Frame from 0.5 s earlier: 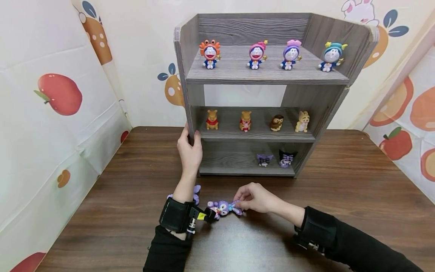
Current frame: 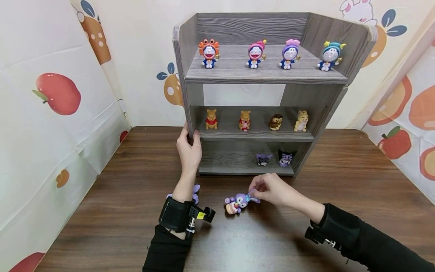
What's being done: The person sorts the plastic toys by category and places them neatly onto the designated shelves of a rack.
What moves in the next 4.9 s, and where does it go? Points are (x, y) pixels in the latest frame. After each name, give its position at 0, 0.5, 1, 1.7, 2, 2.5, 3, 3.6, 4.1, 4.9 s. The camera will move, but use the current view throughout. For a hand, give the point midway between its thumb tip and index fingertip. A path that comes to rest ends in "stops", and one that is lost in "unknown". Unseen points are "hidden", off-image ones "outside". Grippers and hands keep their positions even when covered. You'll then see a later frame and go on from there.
purple rabbit figurine with cake: (239, 202) (239, 202) (237, 202) (237, 202) (237, 203) (237, 192) (240, 170) (240, 157) stops
right hand: (251, 196) (239, 191) (233, 197) (236, 202) (236, 202) (236, 192) (238, 169) (239, 154) (240, 151) (240, 150)

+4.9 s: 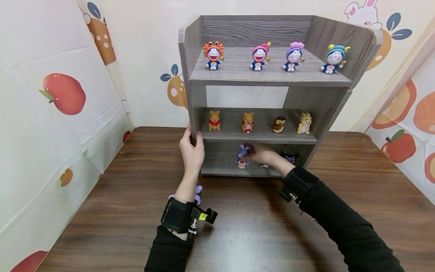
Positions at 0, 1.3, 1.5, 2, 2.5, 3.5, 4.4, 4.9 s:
left hand: (196, 124) (195, 124) (196, 124) (195, 125) (195, 124) (196, 125) (189, 120) (190, 132)
right hand: (243, 152) (262, 156) (272, 151) (310, 132) (334, 122) (317, 130) stops

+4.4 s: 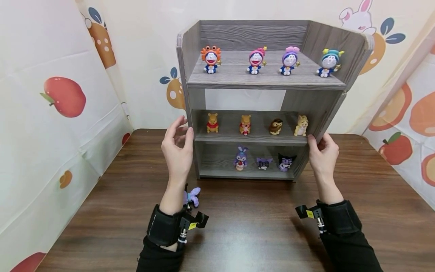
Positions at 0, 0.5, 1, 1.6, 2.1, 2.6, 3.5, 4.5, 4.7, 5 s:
purple rabbit figurine with black accessory: (190, 198) (190, 198) (190, 198) (192, 198) (193, 199) (196, 198) (207, 193) (203, 196) stops
left hand: (187, 122) (188, 134) (194, 167) (190, 195) (189, 199) (191, 199) (204, 194) stops

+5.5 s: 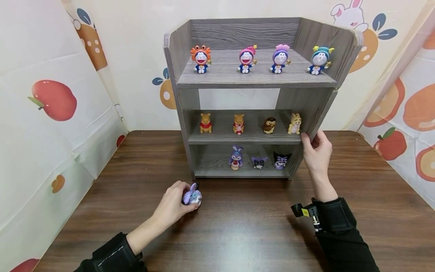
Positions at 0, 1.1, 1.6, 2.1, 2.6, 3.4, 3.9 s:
purple rabbit figurine with black accessory: (192, 196) (202, 191) (214, 175) (216, 164) (215, 160) stops
left hand: (194, 200) (200, 195) (211, 179) (212, 170) (212, 163) (211, 153) unknown

